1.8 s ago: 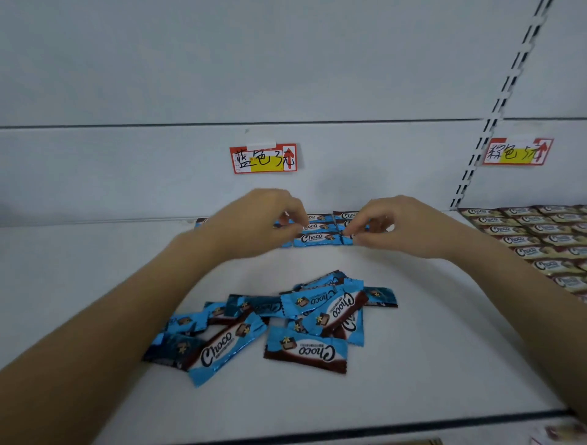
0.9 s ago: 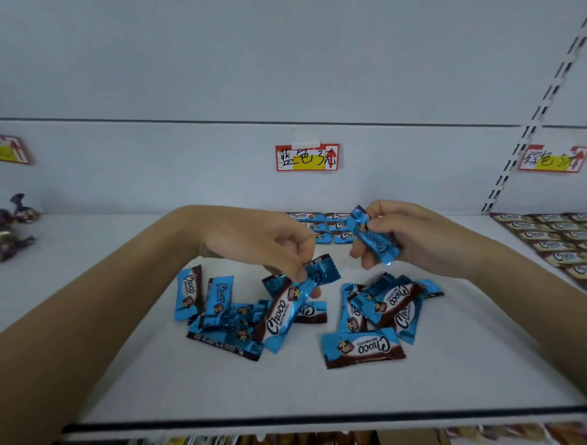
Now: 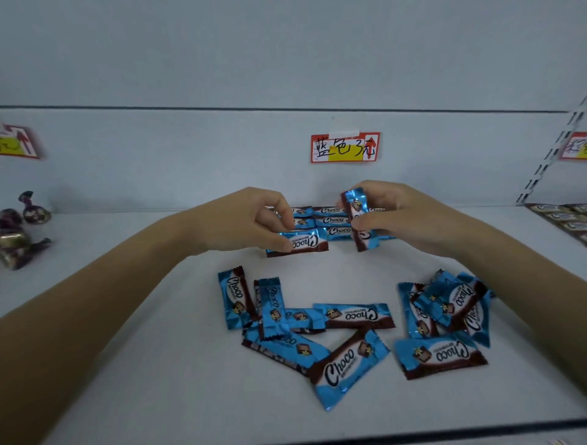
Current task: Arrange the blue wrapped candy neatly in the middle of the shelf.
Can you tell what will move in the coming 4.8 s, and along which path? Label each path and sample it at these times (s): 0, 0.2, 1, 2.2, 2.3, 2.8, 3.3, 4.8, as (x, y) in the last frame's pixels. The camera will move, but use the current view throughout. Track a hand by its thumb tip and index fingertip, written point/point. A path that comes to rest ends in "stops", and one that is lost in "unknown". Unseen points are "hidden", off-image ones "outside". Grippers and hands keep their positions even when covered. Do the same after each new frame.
blue Choco candy packet: (298, 242) (296, 239) (288, 251) (301, 241) stops
blue Choco candy packet: (360, 219) (346, 230) (351, 253) (345, 240) stops
blue Choco candy packet: (271, 306) (271, 306) (271, 306) (274, 304) (285, 297) (299, 236) (297, 227) (382, 242)
blue Choco candy packet: (354, 316) (354, 316) (354, 316) (356, 314) (358, 308) (371, 231) (361, 231) (463, 243)
left hand: (297, 246)/(295, 231) (297, 239)/(295, 225) (296, 256)/(293, 250) (282, 318)/(281, 294) (286, 313)/(275, 286) (292, 244)/(305, 243) (291, 228)/(311, 218) (424, 239)/(419, 235)
right hand: (347, 222)/(335, 210) (349, 221)/(354, 218) (351, 253)/(344, 245) (354, 320)/(348, 304) (358, 312)/(357, 298) (366, 232)/(362, 222) (365, 228)/(368, 222) (450, 239)/(447, 233)

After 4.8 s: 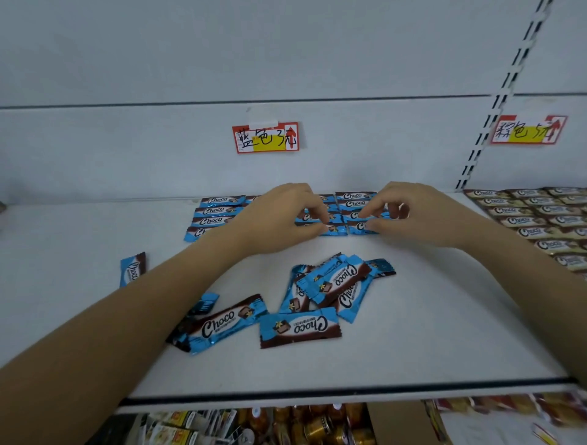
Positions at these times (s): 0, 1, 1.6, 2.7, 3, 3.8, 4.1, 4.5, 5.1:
blue Choco candy packet: (326, 229) (347, 228) stops
blue Choco candy packet: (320, 273) (308, 189) (220, 211) (195, 259) (207, 250) stops
blue Choco candy packet: (341, 280) (379, 210) (278, 194) (251, 253) (258, 245) hidden hidden hidden (267, 244)
blue Choco candy packet: (133, 270) (133, 270) (133, 270) (133, 270) (133, 270) (135, 280) (143, 262) (152, 227) (241, 209)
blue Choco candy packet: (190, 298) (190, 298) (190, 298) (190, 298) (190, 298) (183, 297) (217, 274) (218, 227) (310, 190)
left hand: (331, 224)/(331, 221) (315, 192)/(325, 192) (224, 216)/(214, 197) (197, 261)/(201, 252) (205, 250)/(215, 243) (140, 285)/(157, 268) (147, 272)/(139, 257) (156, 221)/(151, 218) (231, 208)/(230, 201)
right hand: (359, 224)/(355, 218) (368, 191)/(359, 191) (258, 188)/(247, 171) (250, 261)/(242, 250) (262, 250)/(249, 245) (164, 306)/(170, 292) (207, 278)/(200, 272) (219, 241)/(209, 230) (311, 183)/(306, 186)

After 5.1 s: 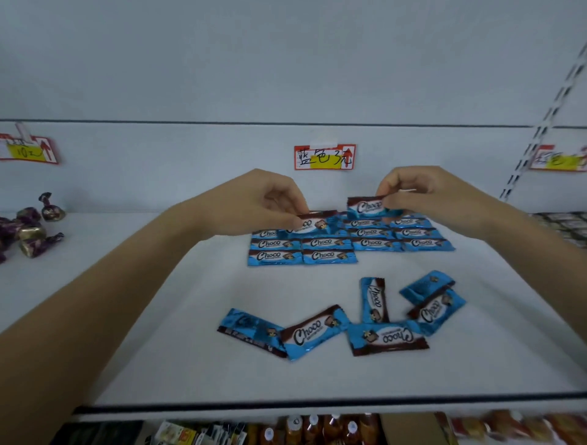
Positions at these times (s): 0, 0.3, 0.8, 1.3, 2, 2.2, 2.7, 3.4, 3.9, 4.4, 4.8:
blue Choco candy packet: (312, 224) (394, 243) (380, 257) stops
blue Choco candy packet: (371, 207) (449, 228) (433, 257) hidden hidden hidden hidden hidden hidden hidden hidden
blue Choco candy packet: (373, 300) (373, 300) (373, 300) (373, 300) (368, 262) (326, 240) (266, 273) (273, 272) (283, 273) stops
blue Choco candy packet: (427, 287) (427, 287) (427, 287) (416, 290) (428, 251) (403, 242) (328, 246) (327, 273) stops
blue Choco candy packet: (252, 331) (252, 331) (252, 331) (252, 331) (252, 331) (252, 331) (252, 331) (252, 331) (252, 331) (259, 327) (283, 285)
blue Choco candy packet: (314, 331) (314, 331) (314, 331) (314, 331) (314, 331) (314, 331) (314, 331) (314, 331) (314, 331) (326, 268) (346, 231)
left hand: (308, 222)/(308, 216) (400, 238)/(400, 232) (393, 261)/(395, 256) (385, 277)/(417, 270) (357, 263)/(345, 248) (314, 243)/(302, 232) (266, 274)/(270, 265) (280, 272)/(295, 264) (278, 311)/(275, 294) (268, 337)/(276, 313) (291, 275)/(267, 260)
right hand: (377, 201)/(376, 204) (453, 223)/(452, 225) (432, 261)/(429, 259) (425, 283)/(415, 270) (416, 266)/(423, 252) (398, 257)/(394, 243) (314, 252)/(298, 232) (321, 277)/(314, 275) (314, 299)/(296, 278) (322, 272)/(333, 263) (342, 227)/(354, 232)

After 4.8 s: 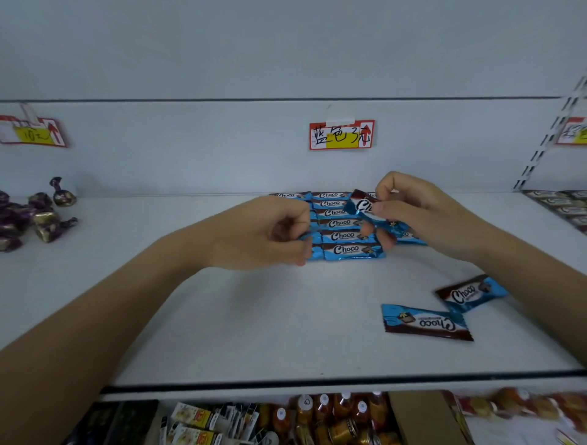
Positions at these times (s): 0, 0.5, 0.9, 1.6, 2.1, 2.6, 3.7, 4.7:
blue Choco candy packet: (307, 265) (331, 219) (421, 239) (410, 252) stops
blue Choco candy packet: (371, 209) (392, 193) (484, 219) (473, 250) hidden hidden (477, 250) (477, 250)
blue Choco candy packet: (427, 322) (427, 322) (427, 322) (427, 322) (429, 323) (364, 275) (283, 285) (290, 286)
blue Choco candy packet: (471, 293) (471, 293) (471, 293) (471, 293) (463, 294) (446, 248) (355, 269) (355, 270)
left hand: (315, 254)/(292, 238) (328, 230)/(322, 209) (420, 233)/(432, 227) (418, 253)/(423, 242) (461, 337)/(431, 299) (371, 269)/(374, 264) (289, 277)/(296, 280) (292, 292)/(288, 285)
right hand: (366, 204)/(380, 209) (388, 180)/(390, 183) (473, 210)/(482, 211) (461, 253)/(459, 246) (479, 297)/(443, 272) (457, 246)/(449, 243) (353, 273)/(345, 259) (356, 272)/(342, 255)

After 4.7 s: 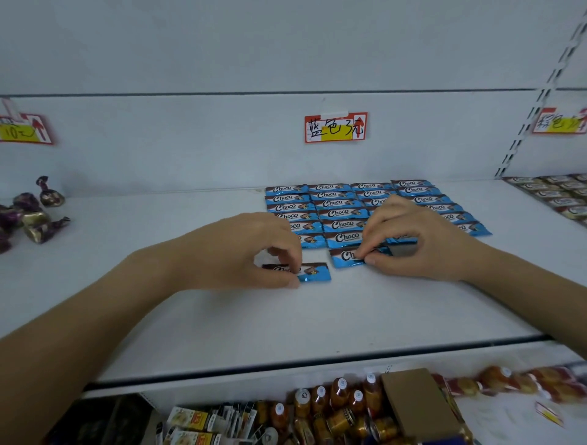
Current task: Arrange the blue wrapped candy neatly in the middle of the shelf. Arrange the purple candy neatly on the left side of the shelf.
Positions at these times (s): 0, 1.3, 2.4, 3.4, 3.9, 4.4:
blue Choco candy packet: (299, 273) (319, 257) hidden hidden hidden hidden
purple foil candy: hidden hidden hidden hidden outside (23, 196)
left hand: (303, 278)/(296, 273) (339, 236)/(342, 225) (414, 240)/(408, 226) (149, 188)/(164, 181) outside (7, 207)/outside
right hand: (361, 256)/(346, 241) (402, 228)/(399, 219) (437, 216)/(426, 210) (240, 242)/(227, 232) (15, 228)/(20, 202) (24, 203)/(25, 195)

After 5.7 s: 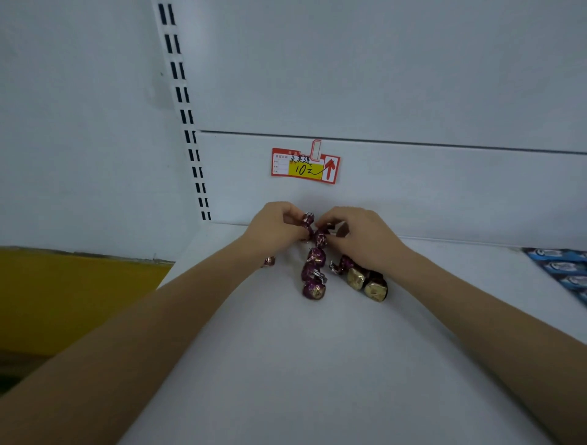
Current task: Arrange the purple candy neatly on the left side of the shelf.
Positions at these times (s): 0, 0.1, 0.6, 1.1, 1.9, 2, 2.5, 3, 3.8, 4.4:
purple foil candy: (269, 261) (269, 261) (269, 261) (292, 239) (307, 239) (312, 240) hidden hidden hidden hidden
purple foil candy: hidden hidden (361, 245) (343, 238) (322, 245) (322, 245) hidden hidden hidden hidden
purple foil candy: (343, 265) (343, 265) (343, 265) (343, 265) (343, 265) (343, 265) (331, 257) (324, 256) stops
purple foil candy: (310, 273) (310, 273) (310, 273) (310, 273) (310, 273) (310, 273) (310, 273) (310, 273) (330, 272) (328, 272)
gold and brown foil candy: (356, 277) (356, 277) (356, 277) (356, 277) (356, 277) (356, 277) (356, 277) (356, 277) (377, 274) (391, 272)
left hand: (308, 230)/(309, 219) (308, 229)/(309, 217) (282, 203)/(282, 205) (298, 249)/(295, 226) (308, 242)/(300, 232) (323, 255)/(310, 246) (312, 258)/(312, 248) (306, 245)/(310, 236) (306, 266)/(317, 250) (326, 291)/(313, 269)
right hand: (322, 232)/(313, 221) (319, 229)/(311, 216) (357, 239)/(353, 225) (340, 242)/(344, 231) (335, 242)/(336, 238) (336, 260)/(340, 248) (334, 255)/(328, 245) (346, 231)/(347, 218) (329, 275)/(325, 248) (359, 274)/(372, 277)

